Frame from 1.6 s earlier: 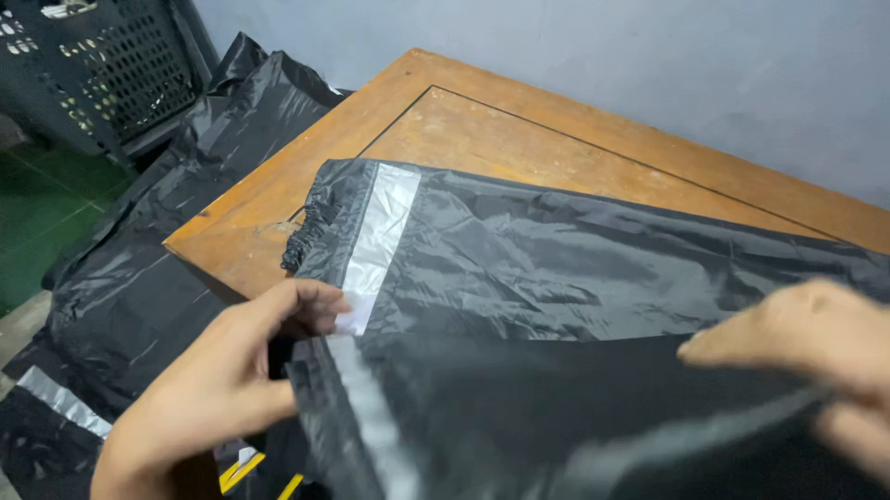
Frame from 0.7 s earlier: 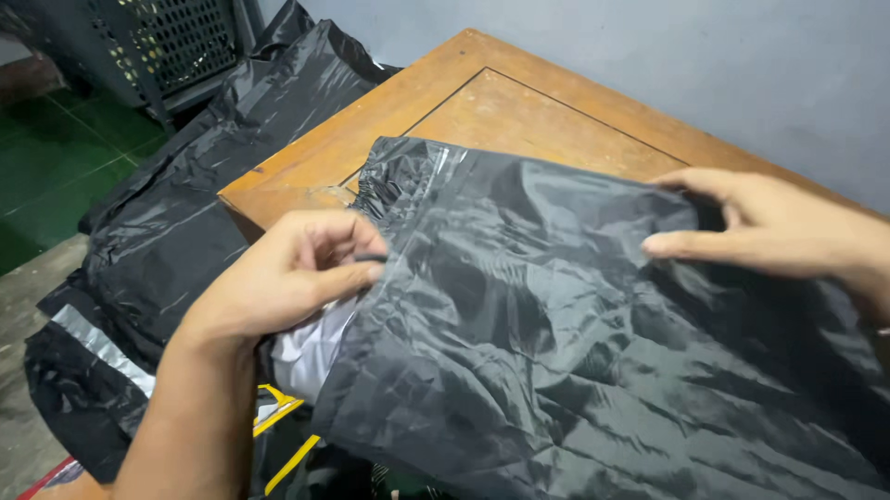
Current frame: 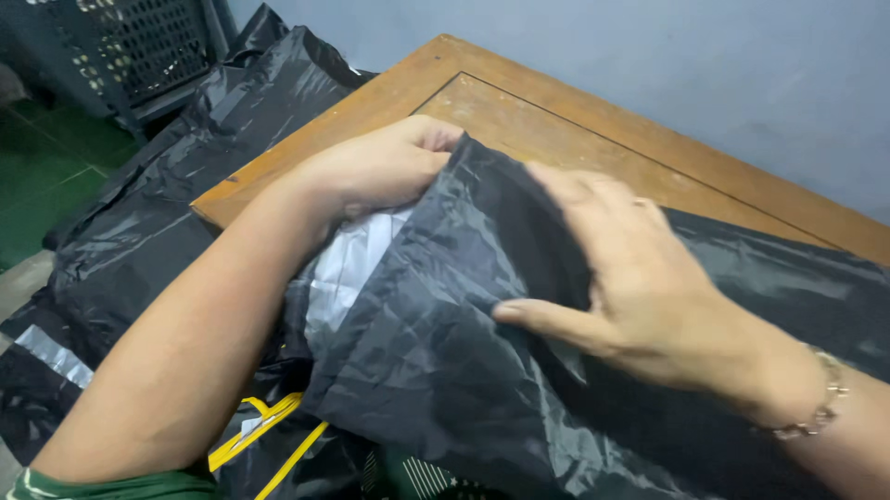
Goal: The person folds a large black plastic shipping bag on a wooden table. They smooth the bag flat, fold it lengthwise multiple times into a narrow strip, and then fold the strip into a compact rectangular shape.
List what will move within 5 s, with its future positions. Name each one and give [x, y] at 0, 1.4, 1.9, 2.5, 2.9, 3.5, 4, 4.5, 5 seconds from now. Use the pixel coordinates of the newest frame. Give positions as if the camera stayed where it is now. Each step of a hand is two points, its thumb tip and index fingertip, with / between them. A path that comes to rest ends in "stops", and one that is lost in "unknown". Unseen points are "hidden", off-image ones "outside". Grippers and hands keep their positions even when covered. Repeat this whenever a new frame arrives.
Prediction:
black plastic-like bag with silver stripe: [598, 347] [660, 362] [666, 352] [606, 348] [606, 306] [577, 320] [568, 333] stops
left hand: [492, 178]/[497, 197] [460, 171]/[452, 181] [437, 107]/[417, 116] [504, 100]/[513, 15] [387, 32]/[478, 146] [403, 453]/[329, 250] [388, 428]/[326, 308] [375, 390]/[382, 370] [364, 394]/[366, 406]
right hand: [503, 317]/[523, 164] [438, 486]/outside outside/[409, 396] [564, 223]/[541, 175] [635, 165]/[615, 143] [585, 144]/[645, 174] [505, 169]/[532, 201] [466, 167]/[525, 179] [476, 173]/[530, 187]

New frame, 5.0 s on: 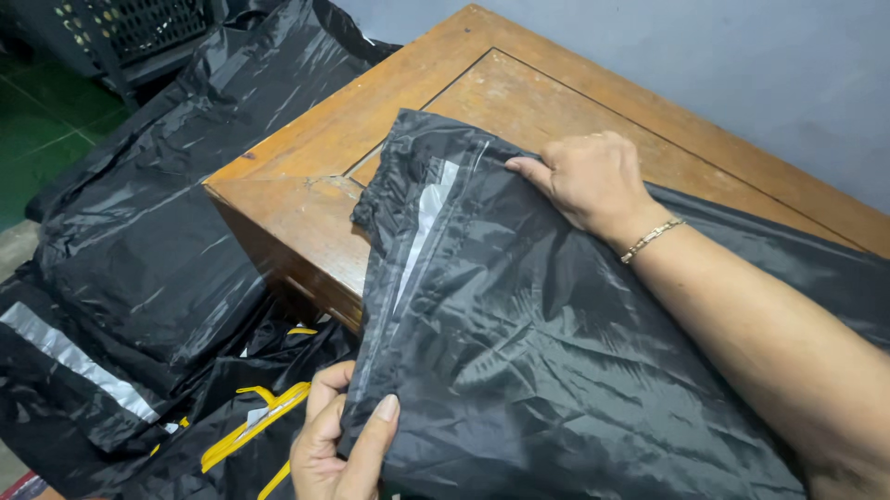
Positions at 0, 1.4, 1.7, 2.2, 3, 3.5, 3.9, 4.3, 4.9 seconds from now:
black plastic-like bag with silver stripe: [612, 347] [706, 341] [744, 388] [703, 366] [708, 366] [711, 364] [715, 361] [708, 362] [731, 362]
left hand: [394, 404]/[397, 417] [389, 267]/[364, 214] [698, 296]/[701, 253] [690, 220]/[665, 209] [661, 211]/[668, 198] [664, 211]/[666, 196] [673, 219]/[667, 189] [672, 218]/[663, 177] [695, 228]/[705, 186]
right hand: [511, 163]/[565, 181] [693, 154]/[693, 109] [735, 328]/[765, 242] [681, 312]/[709, 255] outside outside outside outside outside

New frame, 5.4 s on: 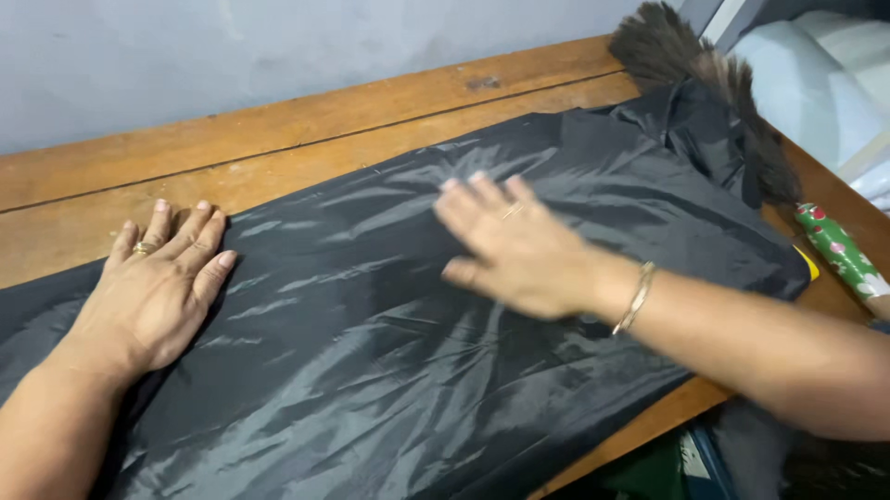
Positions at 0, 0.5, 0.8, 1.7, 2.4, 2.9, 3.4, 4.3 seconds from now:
black plastic-like bag with silver stripe: [362, 326] [369, 317] [369, 317] [354, 349] [388, 353] [380, 369] [382, 363] [362, 380]
left hand: [226, 263]/[223, 220] [223, 259]/[222, 214] [226, 256]/[225, 213] [253, 245]/[215, 215] [432, 428]/[366, 350] outside [481, 443]/[358, 359] outside/[191, 497]
right hand: [446, 266]/[438, 199] [576, 161]/[575, 126] [581, 159]/[593, 126] [477, 447]/[431, 345] [493, 460]/[439, 354] [496, 457]/[441, 355] [498, 454]/[437, 359] [487, 463]/[429, 343]

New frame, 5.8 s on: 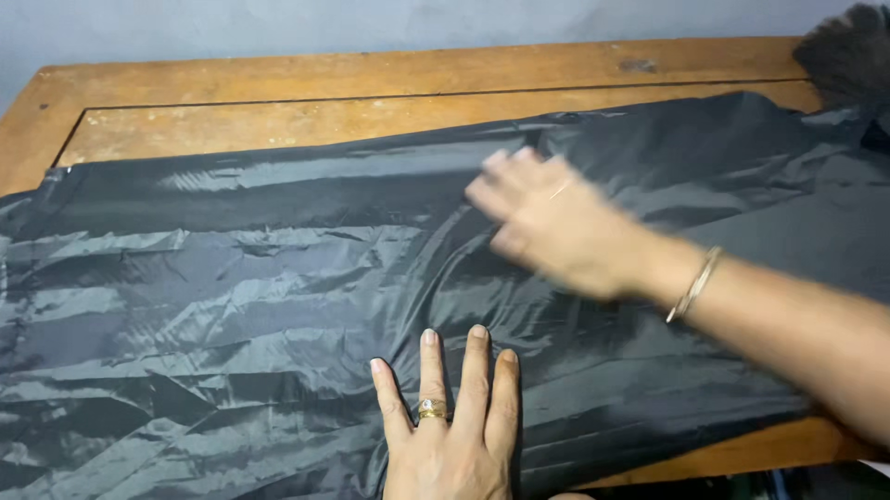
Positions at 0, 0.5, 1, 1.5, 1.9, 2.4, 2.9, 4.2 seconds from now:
black plastic-like bag with silver stripe: [431, 306] [454, 306] [457, 296] [456, 295] [458, 281] [455, 291] [470, 284] [523, 263]
left hand: [597, 476]/[505, 350] outside/[523, 358] [453, 296]/[434, 222] [458, 267]/[435, 222] [481, 207]/[472, 163] [485, 210]/[474, 167] [486, 215]/[474, 162] [475, 212]/[467, 157]
right hand: [502, 245]/[472, 187] [584, 181]/[600, 112] [577, 264]/[583, 187] [751, 179]/[795, 112] [489, 225]/[499, 177] [756, 134]/[798, 116] [528, 366]/[573, 251] [876, 359]/outside

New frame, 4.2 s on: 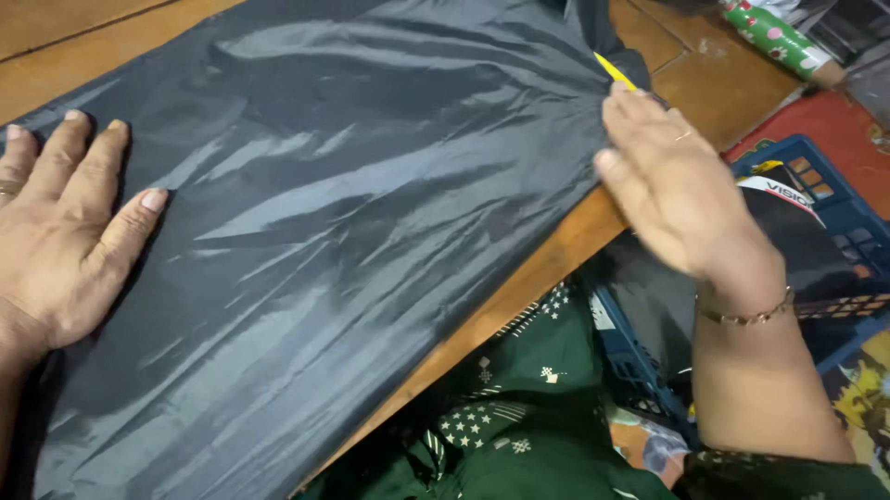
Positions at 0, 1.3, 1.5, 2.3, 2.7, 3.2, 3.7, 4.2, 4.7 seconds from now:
black plastic-like bag with silver stripe: [236, 236] [186, 288] [191, 289] [191, 301] [192, 302] [209, 293] [189, 306] [165, 301] [169, 289]
left hand: [156, 199]/[117, 131] [149, 216]/[114, 133] [159, 204]/[116, 136] outside outside outside outside outside outside
right hand: [592, 167]/[603, 105] [157, 316]/[100, 219] [258, 117]/[266, 76] [232, 102]/[139, 35] [270, 76]/outside [240, 45]/outside [194, 138]/[174, 74] outside outside

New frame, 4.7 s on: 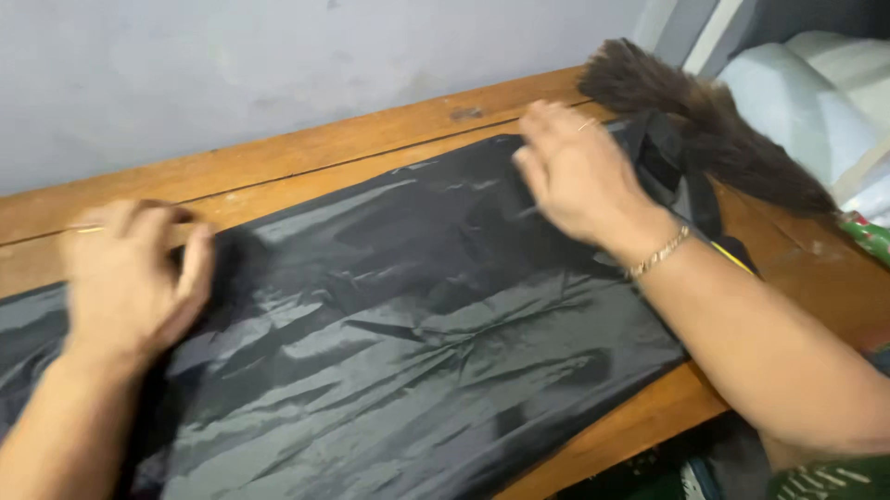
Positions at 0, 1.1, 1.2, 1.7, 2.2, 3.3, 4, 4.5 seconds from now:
black plastic-like bag with silver stripe: [334, 347] [352, 360] [354, 338] [354, 332] [348, 350] [343, 375] [338, 373] [357, 367]
left hand: [208, 235]/[195, 216] [493, 244]/[462, 236] [576, 233]/[550, 222] [625, 227]/[608, 192] [448, 401]/[410, 326] outside outside/[257, 411] outside
right hand: [523, 161]/[520, 125] [714, 288]/[754, 297] [713, 289]/[753, 302] [725, 291]/[762, 274] [641, 402]/[638, 281] outside/[442, 432] outside/[440, 430] outside/[435, 425]

